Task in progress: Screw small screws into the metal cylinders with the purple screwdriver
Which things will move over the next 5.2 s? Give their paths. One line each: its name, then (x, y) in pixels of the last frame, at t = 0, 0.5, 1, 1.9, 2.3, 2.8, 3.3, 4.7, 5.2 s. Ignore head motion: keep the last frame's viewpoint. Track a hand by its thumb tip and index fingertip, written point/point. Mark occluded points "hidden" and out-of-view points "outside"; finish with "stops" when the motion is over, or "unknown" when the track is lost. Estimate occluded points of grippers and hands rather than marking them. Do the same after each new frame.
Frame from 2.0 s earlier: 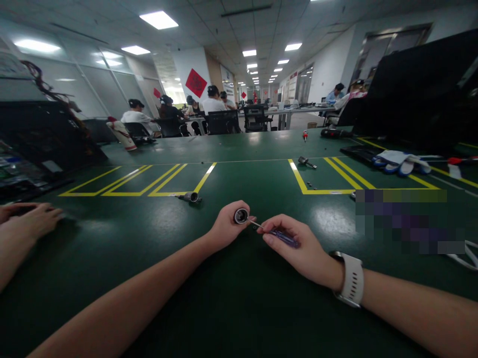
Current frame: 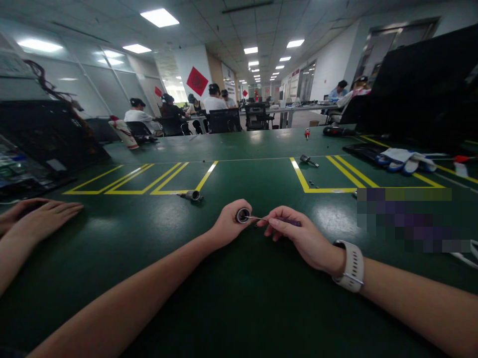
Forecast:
purple screwdriver: (279, 221) (278, 221) (280, 218) (278, 225) (279, 218) (283, 219) (287, 216) (280, 223) (279, 219)
right hand: (271, 221)/(266, 222) (271, 220)/(268, 221) (275, 216)/(273, 220) (267, 226)/(264, 227) (273, 217)/(272, 219) (275, 216)/(275, 221) (281, 212)/(280, 217) (272, 223)/(267, 225) (273, 219)/(269, 220)

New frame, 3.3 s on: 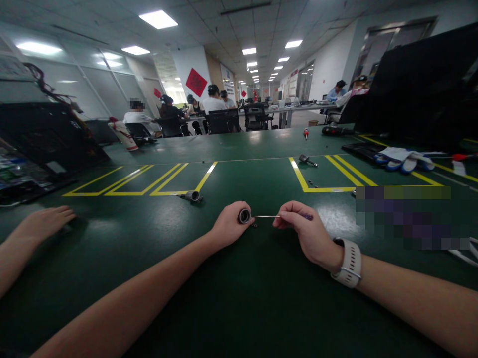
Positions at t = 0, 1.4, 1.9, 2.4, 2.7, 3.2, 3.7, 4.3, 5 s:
purple screwdriver: (286, 216) (279, 223) (278, 219) stops
right hand: (280, 212)/(279, 217) (271, 223)/(266, 225) (272, 219)/(269, 220) stops

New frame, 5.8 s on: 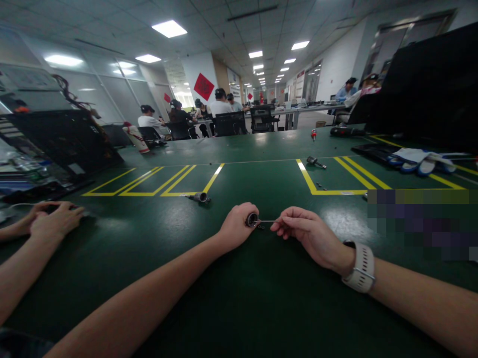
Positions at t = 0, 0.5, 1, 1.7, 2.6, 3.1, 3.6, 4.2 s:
purple screwdriver: (285, 221) (286, 222) (289, 225) (296, 210) (266, 205) (241, 207) (278, 183) (304, 175)
metal cylinder: (252, 219) (251, 217) (252, 217) (248, 214) (311, 189) stops
left hand: (258, 221)/(255, 222) (257, 219)/(255, 219) (262, 220)/(256, 220) (260, 217)/(253, 216) (244, 207)/(250, 201) (207, 191)/(205, 192) (213, 197)/(210, 201) (213, 198)/(209, 204)
right hand: (283, 220)/(281, 222) (288, 216)/(287, 221) (283, 222)/(283, 228) (295, 208)/(294, 213) (256, 209)/(253, 207) (241, 223)/(237, 223) (276, 192)/(275, 194) (304, 181)/(305, 183)

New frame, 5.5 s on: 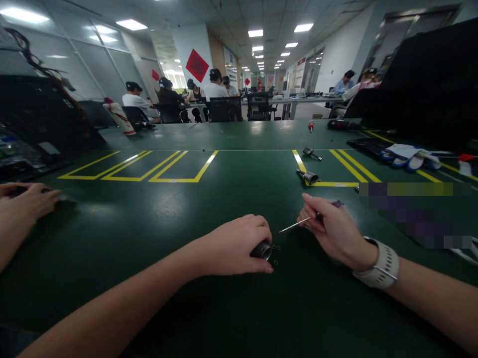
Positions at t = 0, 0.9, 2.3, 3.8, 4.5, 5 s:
purple screwdriver: (315, 216) (310, 221) (300, 250) (313, 242) (298, 250) (296, 253)
metal cylinder: (263, 252) (258, 213) (260, 215) (257, 214) (258, 214) (259, 218)
left hand: (271, 272)/(272, 247) (262, 228)/(267, 208) (265, 220)/(267, 206) (260, 218)/(263, 204) (262, 218)/(265, 204) (265, 217)/(268, 211)
right hand: (303, 195)/(315, 219) (293, 200)/(305, 220) (283, 246)/(283, 253) (292, 225)/(307, 254) (283, 245)/(283, 255) (279, 250)/(283, 258)

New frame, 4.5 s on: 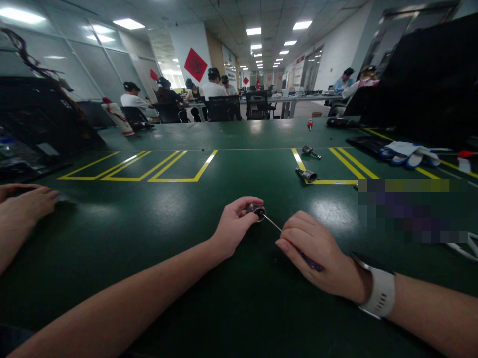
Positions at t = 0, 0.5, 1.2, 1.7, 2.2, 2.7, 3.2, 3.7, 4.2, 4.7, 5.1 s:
purple screwdriver: (296, 248) (294, 251) (314, 241) (312, 247) (300, 243) (297, 247) (308, 250) (413, 202) (336, 183) (278, 209) (270, 176)
metal cylinder: (257, 213) (257, 217) (256, 211) (258, 210) (259, 212) (260, 218) (259, 216) (256, 212) (252, 207) (237, 193) (239, 179)
left hand: (261, 217)/(263, 202) (263, 215)/(267, 209) (262, 220)/(260, 202) (263, 218)/(258, 202) (263, 217)/(260, 204) (262, 217)/(266, 208) (260, 216)/(266, 210) (257, 209)/(261, 204) (253, 205)/(257, 200) (243, 202)/(242, 183) (246, 187)/(241, 177)
right hand: (281, 243)/(281, 252) (278, 247)/(281, 255) (298, 218)/(312, 249) (287, 231)/(307, 259) (284, 238)/(285, 248) (280, 241)/(283, 252) (289, 245)/(291, 256) (392, 206)/(388, 200) (320, 179)/(321, 180) (265, 210)/(261, 211) (262, 170)/(261, 174)

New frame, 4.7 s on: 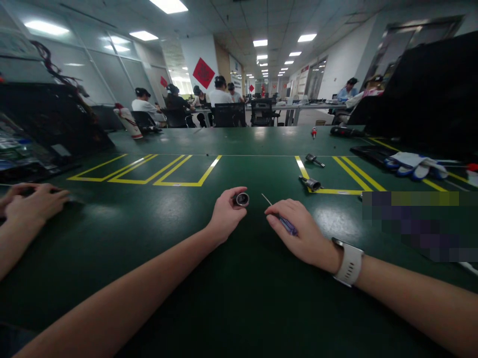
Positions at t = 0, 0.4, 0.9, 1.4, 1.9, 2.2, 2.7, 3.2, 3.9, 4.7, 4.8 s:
purple screwdriver: (282, 218) (275, 184) (264, 184) (270, 191) (270, 191) (273, 190) stops
metal cylinder: (241, 200) (243, 186) (245, 181) (246, 181) (248, 184) stops
left hand: (247, 209)/(246, 190) (250, 193)/(245, 184) (254, 185)/(249, 185) (254, 185)/(249, 185) (255, 188)/(251, 188) (259, 190)/(254, 190) stops
right hand: (269, 219)/(265, 219) (267, 178)/(266, 183) (263, 184)/(261, 186) (264, 187)/(260, 192) (266, 190)/(262, 194) (276, 185)/(272, 188) (273, 188)/(271, 191) (276, 185)/(273, 188) stops

